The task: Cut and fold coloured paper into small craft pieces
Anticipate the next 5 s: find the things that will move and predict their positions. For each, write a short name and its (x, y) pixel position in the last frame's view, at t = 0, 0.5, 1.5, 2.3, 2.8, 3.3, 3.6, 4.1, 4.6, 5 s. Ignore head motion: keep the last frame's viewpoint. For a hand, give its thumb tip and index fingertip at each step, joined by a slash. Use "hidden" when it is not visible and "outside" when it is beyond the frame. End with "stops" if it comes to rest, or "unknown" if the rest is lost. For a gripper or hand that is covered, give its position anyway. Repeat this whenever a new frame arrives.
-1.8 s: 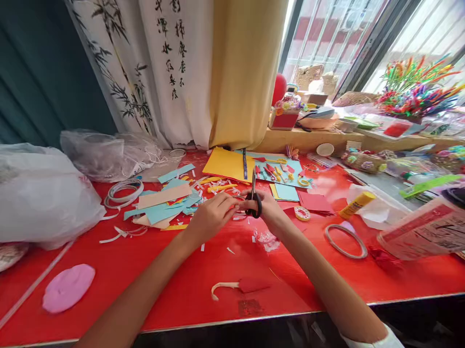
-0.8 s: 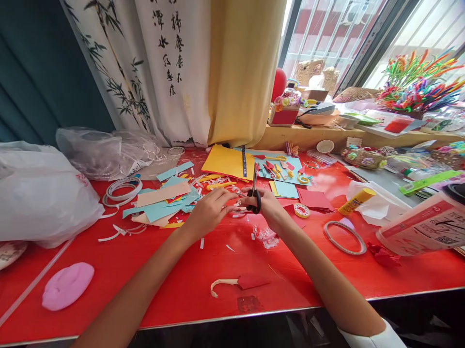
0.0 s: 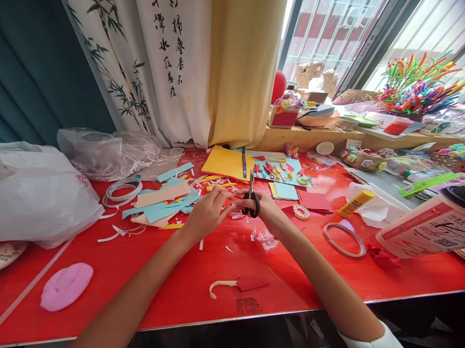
black-handled scissors: (251, 195) (254, 194) (262, 189) (243, 204) (241, 208) (242, 208) (240, 209) (239, 210) (244, 205) (244, 205)
peach paper umbrella: hidden hidden hidden hidden hidden hidden (232, 186) (231, 186) (234, 197) (236, 206)
left hand: (232, 206)/(232, 200) (232, 206)/(235, 201) (208, 196)/(210, 200) (210, 186)/(217, 180) (227, 198)/(228, 195) (216, 190)/(221, 189) (221, 194)/(226, 189) (220, 202)/(226, 197) (206, 185)/(208, 185) (212, 192)/(204, 195)
right hand: (238, 203)/(236, 193) (242, 198)/(239, 192) (246, 193)/(249, 185) (249, 203)/(246, 182) (242, 204)/(243, 181) (243, 204)/(243, 181) (243, 207)/(235, 185) (244, 207)/(234, 187) (251, 204)/(246, 184) (251, 204)/(246, 184)

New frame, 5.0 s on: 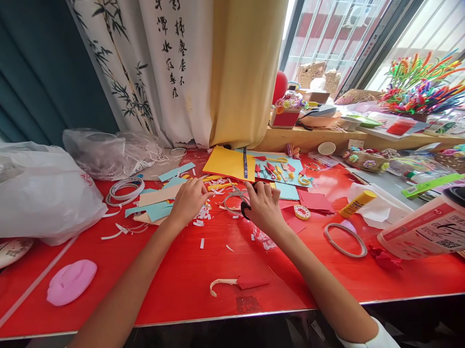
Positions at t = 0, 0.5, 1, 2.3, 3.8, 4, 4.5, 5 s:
black-handled scissors: (245, 205) (246, 194) (247, 193) (259, 187) (254, 193) (251, 198) (253, 205) (254, 218)
thin roll of double-sided tape: (235, 202) (235, 202) (237, 192) (241, 193) (237, 194) (234, 193) (226, 189) (212, 186)
peach paper umbrella: (237, 205) (240, 217) (240, 217) (229, 227) (230, 237) stops
left hand: (213, 192)/(205, 195) (224, 207)/(225, 201) (220, 206)/(222, 207) (224, 201)/(226, 193) (234, 200)/(237, 201) (232, 200)/(233, 201) (225, 191)/(230, 192) (219, 188)/(222, 189)
right hand: (252, 203)/(247, 184) (246, 198)/(244, 189) (248, 199)/(244, 189) (250, 191)/(253, 181) (243, 198)/(247, 188) (240, 202)/(244, 190) (235, 208)/(241, 187) (240, 217)/(241, 199)

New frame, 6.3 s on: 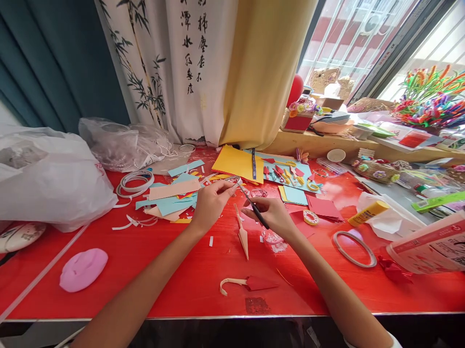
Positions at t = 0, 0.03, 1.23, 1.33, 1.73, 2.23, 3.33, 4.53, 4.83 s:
black-handled scissors: (254, 208) (254, 208) (249, 208) (249, 208) (250, 207) (255, 201) (262, 198) (260, 201) (259, 200)
thin roll of double-sided tape: (235, 187) (235, 187) (226, 203) (227, 203) (229, 207) (228, 199) (252, 203) stops
left hand: (235, 186)/(238, 190) (235, 187)/(238, 191) (236, 190)/(236, 193) (234, 188)/(234, 192) (232, 184)/(231, 186) (221, 174)/(220, 178) (242, 191)/(244, 194) (242, 195)/(239, 201) (241, 196)/(239, 202)
right hand: (244, 212)/(245, 211) (244, 212)/(245, 211) (254, 210)/(251, 204) (255, 210)/(251, 206) (256, 208)/(250, 201) (260, 203)/(257, 198) (252, 204)/(257, 193) (251, 208)/(253, 196) (252, 209)/(252, 197)

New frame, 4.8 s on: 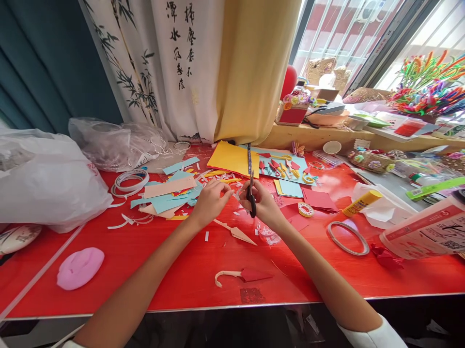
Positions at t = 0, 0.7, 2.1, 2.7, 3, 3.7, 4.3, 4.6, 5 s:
black-handled scissors: (251, 194) (243, 200) stops
peach paper umbrella: (237, 233) (237, 233) (249, 210) (241, 191) stops
left hand: (233, 191)/(232, 196) (213, 178)/(218, 171) (233, 193)/(237, 183) (228, 178)/(228, 172) (232, 182)/(232, 183) (235, 185)/(236, 187) (236, 189)/(233, 188) (237, 190)/(238, 188) (232, 184)/(238, 187)
right hand: (244, 203)/(244, 191) (241, 206)/(247, 184) (239, 204)/(237, 206) (245, 191)/(241, 198) (245, 193)/(237, 194) (244, 195)/(235, 191) (244, 196)/(235, 192) (244, 194)/(236, 193) (243, 195)/(237, 198)

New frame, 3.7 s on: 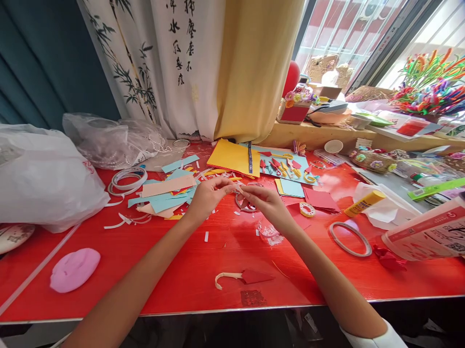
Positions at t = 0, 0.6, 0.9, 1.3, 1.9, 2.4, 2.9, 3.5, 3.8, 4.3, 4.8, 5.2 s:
left hand: (236, 185)/(237, 187) (238, 188)/(234, 187) (239, 189)/(239, 188) (233, 183)/(239, 187) (236, 195)/(240, 189) (237, 195)/(241, 192) (239, 194)/(241, 192) (239, 192)/(243, 192) (239, 193)/(243, 188) (243, 194)/(243, 194) (241, 192)/(241, 196) (239, 196)/(242, 192)
right hand: (246, 194)/(236, 190) (246, 195)/(236, 191) (246, 194)/(237, 193) (245, 195)/(238, 198) (245, 195)/(240, 198) (245, 196)/(239, 198) (245, 197)/(239, 198) (246, 197)/(238, 197) (250, 193)/(241, 193) (247, 196)/(241, 199) stops

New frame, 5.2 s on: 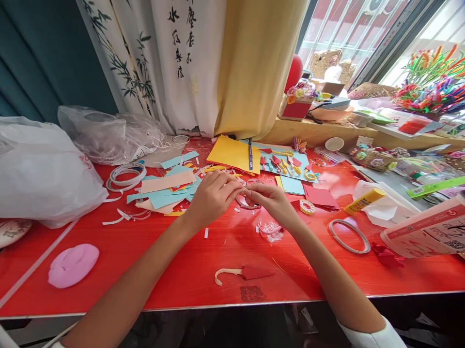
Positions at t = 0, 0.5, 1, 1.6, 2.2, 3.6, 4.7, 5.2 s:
peach paper umbrella: (243, 189) (243, 188) (243, 187) (254, 177) (241, 157) (243, 177) (258, 170) (266, 177)
left hand: (240, 193)/(243, 188) (239, 194)/(242, 190) (240, 189)/(243, 189) (215, 180)/(214, 179) (204, 188)/(212, 190) (248, 196)/(245, 206) (236, 190)/(242, 185) (241, 185)/(239, 185)
right hand: (248, 192)/(242, 198) (246, 193)/(240, 198) (247, 194)/(239, 196) (256, 184)/(251, 182) (256, 184)/(249, 177) (246, 189)/(243, 195) (250, 185)/(249, 188) (254, 182)/(253, 180)

